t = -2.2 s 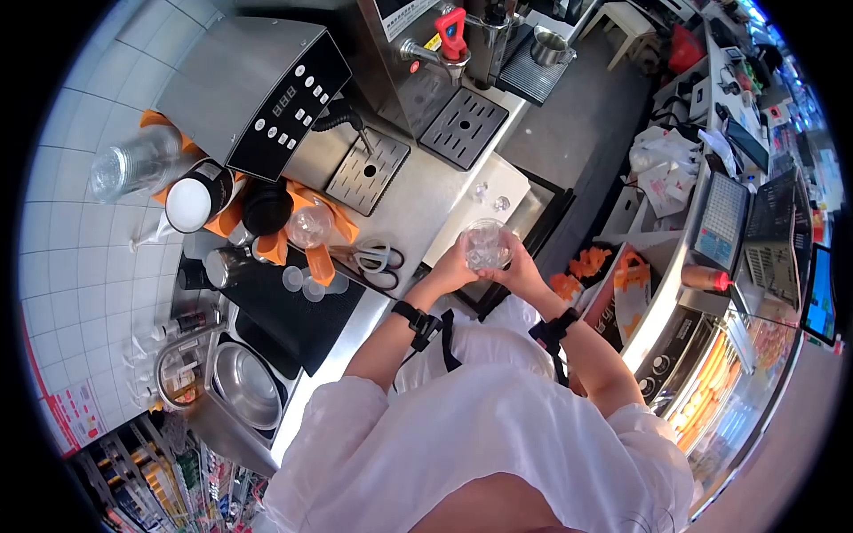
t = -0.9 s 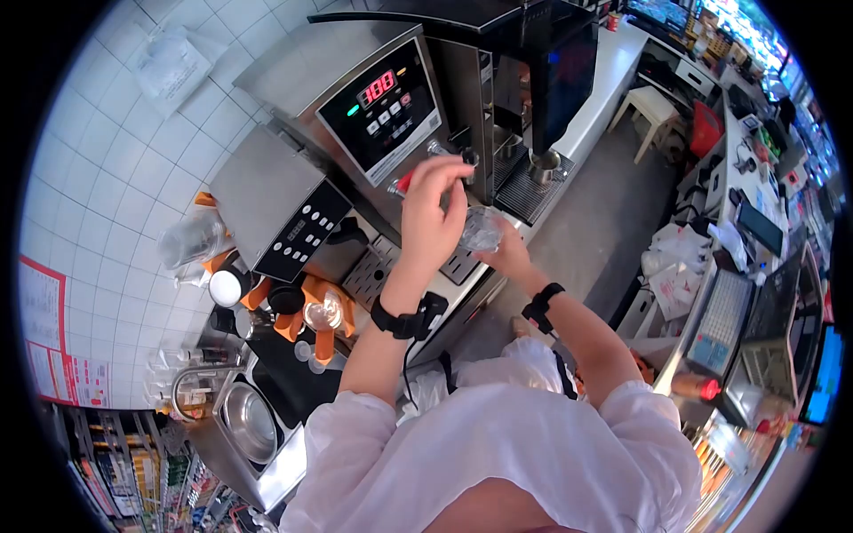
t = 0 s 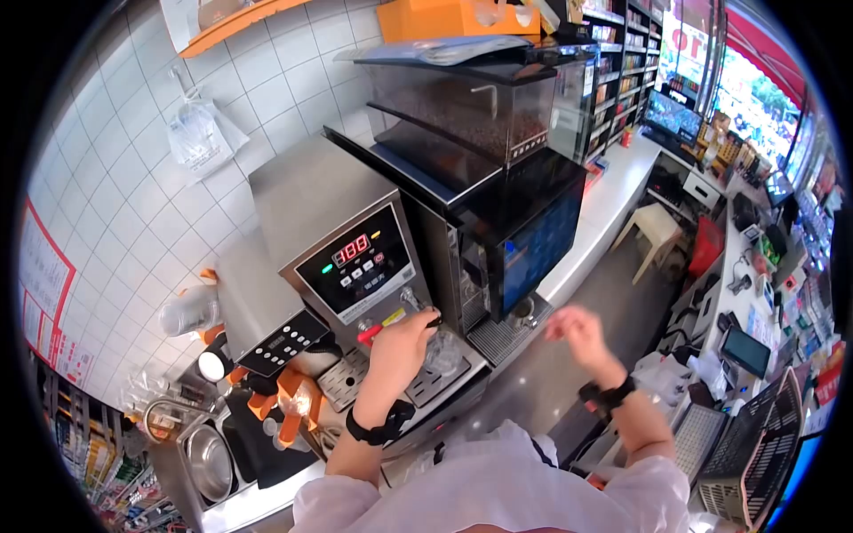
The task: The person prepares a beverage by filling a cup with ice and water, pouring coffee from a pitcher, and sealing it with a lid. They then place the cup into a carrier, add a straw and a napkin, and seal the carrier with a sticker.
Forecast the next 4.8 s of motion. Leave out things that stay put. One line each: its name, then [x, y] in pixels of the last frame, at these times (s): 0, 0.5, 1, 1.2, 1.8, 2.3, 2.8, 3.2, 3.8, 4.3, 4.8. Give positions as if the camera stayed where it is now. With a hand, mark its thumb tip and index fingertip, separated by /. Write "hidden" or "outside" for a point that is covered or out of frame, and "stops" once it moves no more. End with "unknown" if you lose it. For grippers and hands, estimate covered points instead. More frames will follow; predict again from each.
round white sealing paper: hidden [538, 17] [481, 19] [480, 18] outside [419, 64] [326, 201] [346, 192] stops
black tap lever: [433, 320] [435, 318] [441, 308] [439, 309] [441, 306] [433, 310] [426, 309] [419, 306] [404, 321] [406, 325] [415, 320]
left hand: [434, 331]/[435, 316] [442, 328]/[435, 314] [448, 318]/[437, 308] [447, 321]/[436, 311] [449, 312]/[436, 303] [426, 318]/[427, 303] [422, 324]/[429, 307] [419, 323]/[418, 302] [296, 404]/[291, 406] [300, 410]/[292, 401] [294, 417]/[290, 411]
right hand: [562, 314]/[551, 322] [558, 17]/[557, 15] [492, 14]/[483, 12] [485, 13]/[480, 14] outside [384, 134]/[377, 134] [359, 221]/[350, 200] [390, 290]/[361, 277] [433, 337]/[415, 316] [404, 334]/[389, 315] [409, 316]/[403, 308]

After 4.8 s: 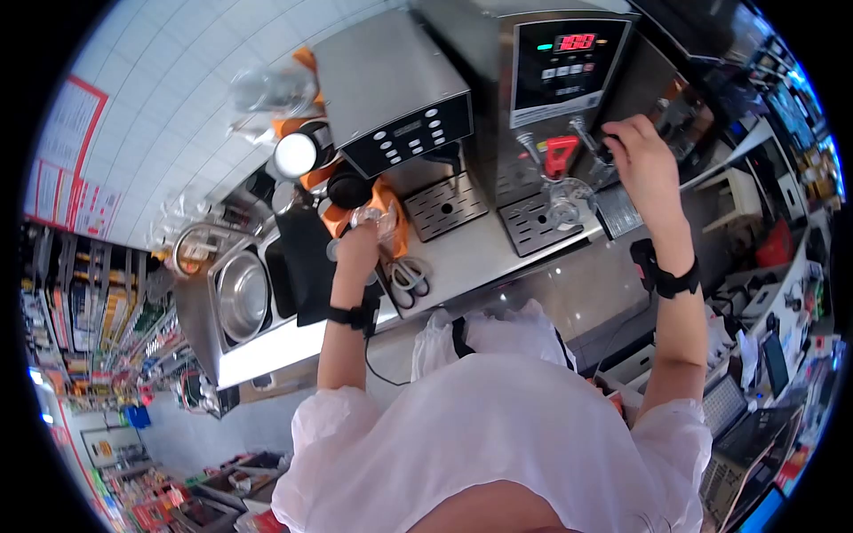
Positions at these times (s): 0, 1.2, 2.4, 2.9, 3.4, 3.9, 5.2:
clear plastic lid: [372, 224] outside outside outside outside outside hidden
black tap lever: [606, 149] [621, 163] [612, 160] [610, 166] [608, 144] [614, 135] [614, 135]
left hand: [374, 237]/[371, 230] outside [609, 174]/[624, 154] [615, 174]/[626, 154] [596, 181]/[602, 148] [555, 206]/[544, 210] [457, 257]/[459, 255]
right hand: [613, 140]/[611, 129] [624, 167]/[630, 159] [624, 169]/[631, 160] [627, 176]/[635, 165] [629, 162]/[629, 137] [647, 235]/[644, 219] [659, 214]/[665, 211]

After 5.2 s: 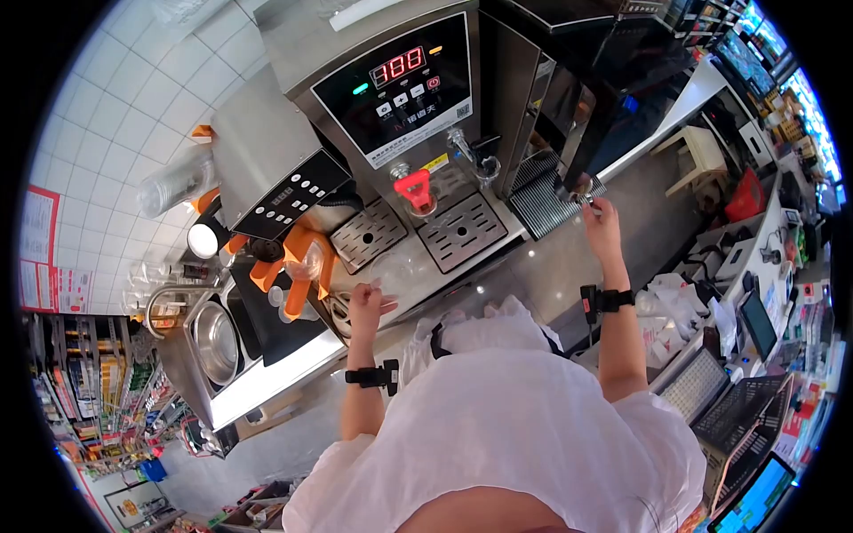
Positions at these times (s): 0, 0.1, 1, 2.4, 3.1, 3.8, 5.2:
small steel pitcher: [580, 187] [580, 187] [580, 187] [559, 198] [431, 264] [392, 271] [482, 218]
left hand: [376, 289]/[379, 286] [380, 289]/[383, 286] [385, 283]/[387, 287] [382, 284]/[394, 293] [381, 287]/[390, 294] [364, 306]/[371, 308] [457, 178]/[467, 148]
right hand: [584, 205]/[593, 199] [583, 205]/[590, 200] [580, 208]/[582, 200] [571, 217]/[564, 221] [458, 269]/[466, 266] [413, 278]/[417, 274] [493, 228]/[490, 233]

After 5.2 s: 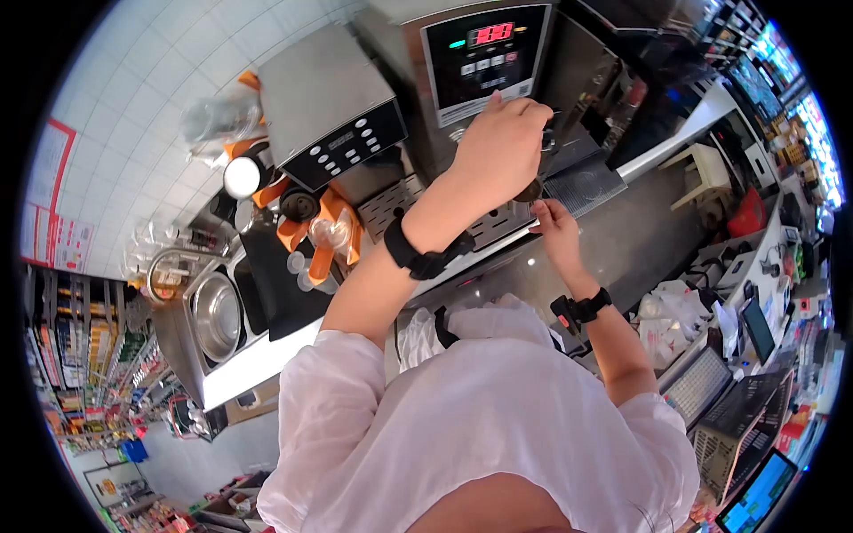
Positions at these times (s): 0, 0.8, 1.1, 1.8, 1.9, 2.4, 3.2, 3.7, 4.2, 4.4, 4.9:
small steel pitcher: [528, 191] [526, 176] [526, 187] [460, 218] [455, 217] [439, 210] [554, 199] [583, 184] stops
round white sealing paper: outside outside outside hidden hidden hidden outside outside [405, 78] [373, 156] [400, 268]
left hand: [535, 134]/[546, 111] [554, 142]/[570, 134] [553, 133]/[570, 123] [398, 160]/[409, 148] [385, 171]/[396, 159] [356, 191]/[365, 179] outside outside [404, 111]/[405, 88] [369, 196]/[373, 164] [362, 255]/[366, 241]
right hand: [537, 201]/[531, 208] [546, 189]/[542, 196] [548, 195]/[542, 203] [475, 240]/[479, 238] [473, 245]/[470, 241] [471, 246]/[466, 238] [578, 214]/[572, 216] [606, 200]/[608, 198] [550, 48]/[544, 43] outside outside/[465, 2]

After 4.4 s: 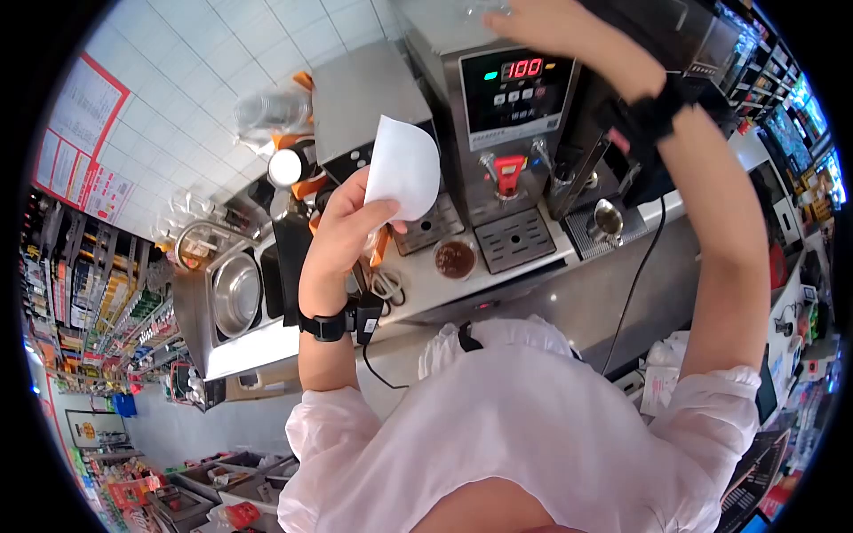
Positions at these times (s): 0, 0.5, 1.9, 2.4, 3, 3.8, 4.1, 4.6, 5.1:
round white sealing paper: [404, 168] [417, 271] [456, 251] [454, 241] [457, 255] stops
clear plastic lid: [486, 12] [492, 30] [486, 245] [489, 244] [486, 244] [444, 254] [442, 254] [443, 257] [451, 258]
left hand: [394, 202]/[402, 175] [381, 253]/[387, 242] [432, 252]/[431, 241] [433, 249]/[430, 244] [443, 276]/[446, 271] [430, 267]/[432, 272] [429, 267]/[431, 273] [428, 258]/[430, 265] [430, 259]/[431, 265]
right hand: [489, 7]/outside [469, 32]/[502, 37] [475, 255]/[483, 230] [479, 255]/[490, 236] [473, 264]/[483, 236] [448, 275]/[449, 247] [444, 276]/[446, 246] [444, 279]/[446, 246] [465, 259]/[477, 248]

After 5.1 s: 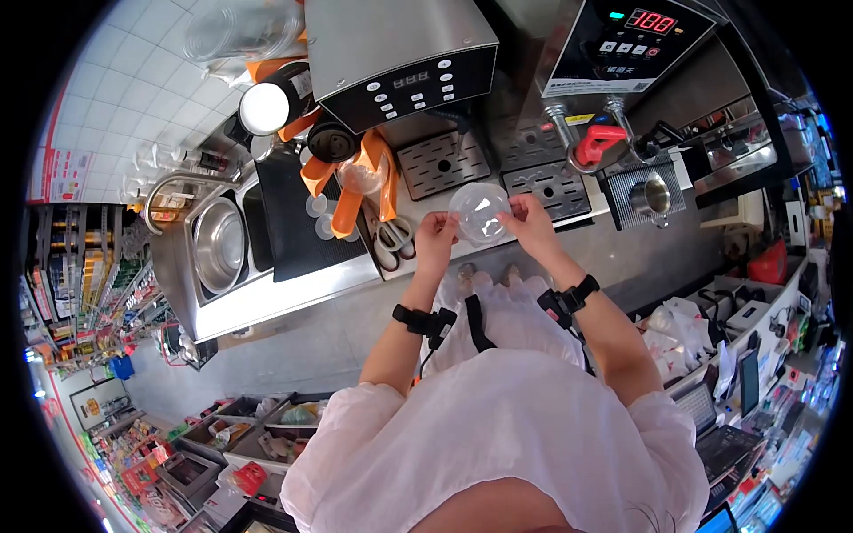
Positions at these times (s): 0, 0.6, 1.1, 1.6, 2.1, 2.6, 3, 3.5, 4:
clear plastic cup: [480, 217] [496, 211] [500, 198] [498, 200] [502, 216] [562, 244] [721, 331] [782, 365] [809, 320]
round white sealing paper: [480, 213] [492, 204] [492, 204] [492, 206] [488, 211] [520, 224] [665, 278] [747, 333] [782, 311]
clear plastic lid: [480, 213] [492, 205] [492, 206] [492, 206] [488, 211] [519, 223] [664, 273] [749, 329] [782, 309]
left hand: [455, 214]/[454, 218] [501, 232]/[475, 184] [508, 228]/[475, 182] [508, 229]/[474, 181] [496, 236]/[477, 174] [520, 249]/[521, 195] [670, 308]/[693, 264] [753, 349]/[771, 335] [787, 316]/[800, 312]
right hand: [498, 217]/[510, 203] [495, 215]/[509, 205] [513, 206]/[513, 205] [503, 190]/[503, 193] [481, 179]/[484, 177] [554, 240]/[553, 237] [677, 286]/[654, 281] [739, 338]/[736, 328] [772, 319]/[769, 309]

